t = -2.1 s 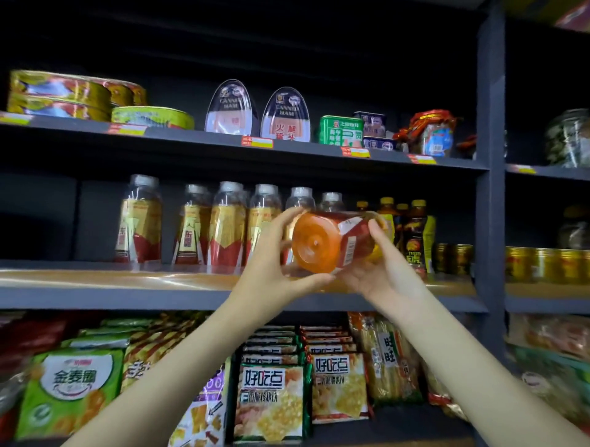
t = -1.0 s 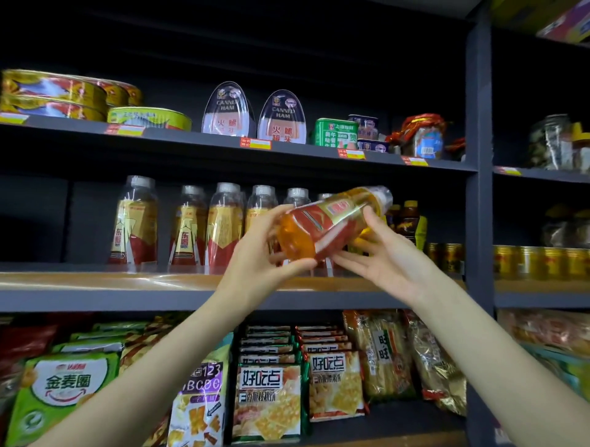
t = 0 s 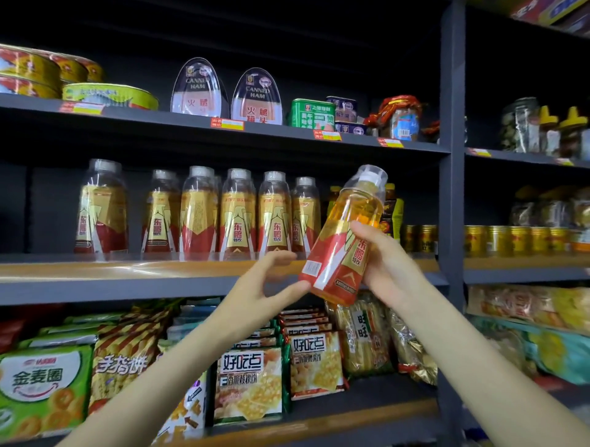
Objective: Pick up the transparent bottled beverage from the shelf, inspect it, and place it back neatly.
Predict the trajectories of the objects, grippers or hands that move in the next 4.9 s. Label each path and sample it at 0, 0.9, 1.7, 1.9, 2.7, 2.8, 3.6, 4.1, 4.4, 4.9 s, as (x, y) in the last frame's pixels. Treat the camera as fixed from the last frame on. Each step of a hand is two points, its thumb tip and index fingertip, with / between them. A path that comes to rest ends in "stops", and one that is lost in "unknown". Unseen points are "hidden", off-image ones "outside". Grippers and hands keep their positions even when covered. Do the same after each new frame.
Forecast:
amber drink bottle with gold and red label: (347, 238) outside outside outside outside outside outside hidden hidden hidden
left hand: (315, 283)/(305, 253) outside outside outside outside outside outside (585, 433)/(569, 413) (408, 289)/(409, 270) (289, 238)/(288, 211)
right hand: (347, 229)/(340, 220) outside outside outside outside outside outside outside/(587, 378) (463, 259)/(451, 235) (329, 222)/(334, 185)

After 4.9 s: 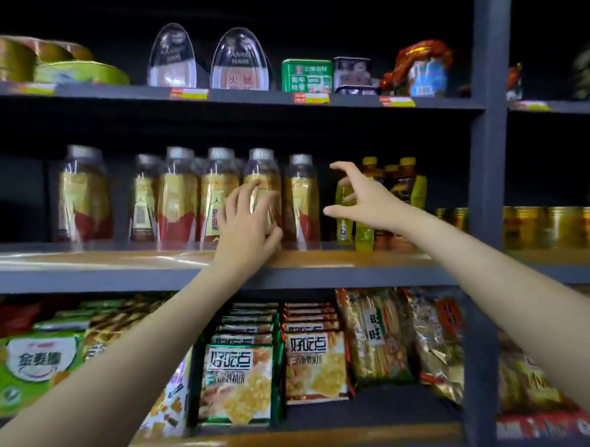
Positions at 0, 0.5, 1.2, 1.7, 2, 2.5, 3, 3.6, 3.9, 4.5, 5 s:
amber drink bottle with gold and red label: (301, 203) (307, 198) (314, 177) (290, 185) (284, 187) (311, 205) (293, 172) (99, 175) (112, 198) (97, 200) (94, 202)
left hand: (274, 226)/(273, 195) (269, 225)/(266, 201) (280, 204)/(275, 200) (261, 228)/(251, 165) (271, 240)/(255, 188) (273, 241)/(278, 210) (240, 223)/(240, 191) (65, 234)/(56, 215) (83, 232)/(58, 207) (65, 217)/(69, 197) (80, 220)/(69, 193)
right hand: (319, 207)/(328, 161) (288, 216)/(313, 186) (318, 174)/(313, 169) (311, 164)/(305, 174) (300, 183)/(298, 179) (306, 203)/(316, 197) (275, 215)/(308, 146) (76, 200)/(114, 121) (81, 217)/(138, 161) (84, 231)/(126, 183) (127, 214)/(132, 178)

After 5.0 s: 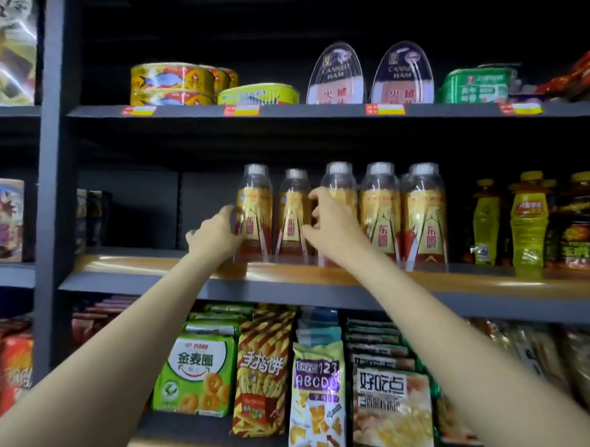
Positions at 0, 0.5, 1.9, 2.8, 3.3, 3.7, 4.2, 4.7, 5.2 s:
amber drink bottle with gold and red label: (554, 195) (554, 195) outside (589, 207) (577, 217) outside outside outside (387, 181)
left hand: (244, 230)/(231, 203) (417, 212)/(408, 180) (463, 212)/(450, 187) (510, 254)/(470, 196) (488, 261)/(488, 187) (446, 260)/(441, 218) (572, 262)/(517, 210) (493, 285)/(512, 233) (270, 272)/(266, 246)
right hand: (302, 226)/(304, 191) (463, 228)/(478, 200) (535, 199)/(577, 124) (538, 190)/(556, 175) (545, 191)/(505, 204) (526, 220)/(577, 148) (589, 201)/(563, 165) outside/(548, 195) (365, 196)/(377, 160)

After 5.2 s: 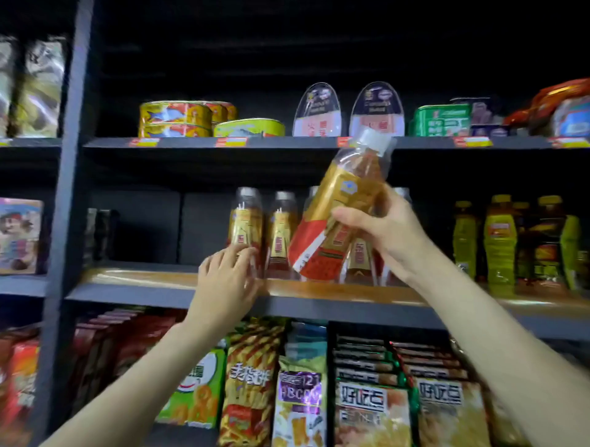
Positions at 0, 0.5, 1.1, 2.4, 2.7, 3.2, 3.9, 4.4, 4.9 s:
amber drink bottle with gold and red label: (339, 207) (239, 219) (241, 231) (248, 230) stops
amber drink bottle with gold and red label: (401, 203) (401, 203) (401, 203) (435, 215) (470, 222) (430, 248) (451, 244) (463, 233) (460, 243)
left hand: (255, 286)/(253, 262) (201, 265)/(203, 237) (222, 246)/(216, 221) (362, 253)/(352, 224) (449, 263)/(424, 231) (459, 287)/(421, 208) (423, 301)/(422, 231) (396, 294)/(399, 254) (451, 304)/(420, 238)
right hand: (328, 219)/(343, 188) (221, 210)/(246, 204) (244, 223)/(268, 208) (417, 244)/(454, 196) (453, 245)/(467, 218) (460, 228)/(435, 246) (451, 229)/(444, 230) (429, 269)/(475, 206) (471, 245)/(462, 227)

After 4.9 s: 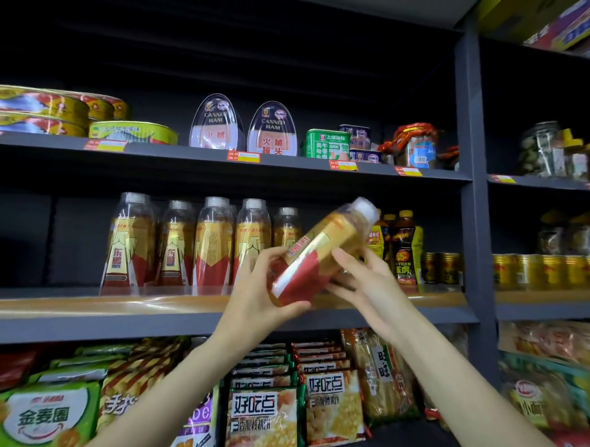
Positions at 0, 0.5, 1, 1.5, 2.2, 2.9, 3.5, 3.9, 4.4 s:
amber drink bottle with gold and red label: (323, 253) (329, 253) (323, 249) (308, 245) (115, 224) (132, 240) (122, 240) stops
amber drink bottle with gold and red label: (287, 234) (287, 234) (287, 234) (287, 234) (287, 234) (287, 234) (287, 234) (287, 234) (291, 245)
left hand: (315, 307)/(293, 250) (319, 315)/(303, 255) (292, 307)/(297, 265) (317, 284)/(300, 247) (132, 248)/(101, 235) (154, 272)/(107, 234) (140, 271)/(92, 224) (241, 262)/(229, 228) (256, 269)/(255, 238)
right hand: (328, 256)/(331, 239) (331, 260)/(337, 232) (324, 257)/(331, 228) (300, 247)/(313, 210) (165, 262)/(158, 227) (169, 245)/(171, 218) (229, 257)/(234, 232) (283, 255)/(293, 239) (282, 268)/(310, 249)

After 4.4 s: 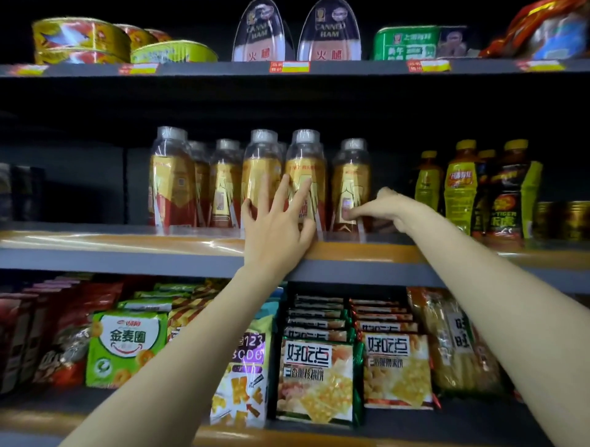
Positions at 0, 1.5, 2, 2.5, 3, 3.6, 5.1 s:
amber drink bottle with gold and red label: (351, 189) (371, 165) (364, 171) (388, 166) (394, 169) (388, 170) (403, 193)
left hand: (308, 212)/(307, 175) (338, 183)/(308, 135) (353, 218)/(329, 113) (351, 238)/(344, 187) (339, 247)/(339, 181) (298, 212)/(296, 181) (295, 207)/(303, 173)
right hand: (339, 215)/(374, 195) (377, 143)/(375, 160) (389, 137)/(373, 162) (378, 178)/(393, 141) (367, 182)/(398, 142) (372, 200)/(406, 113) (334, 197)/(367, 175)

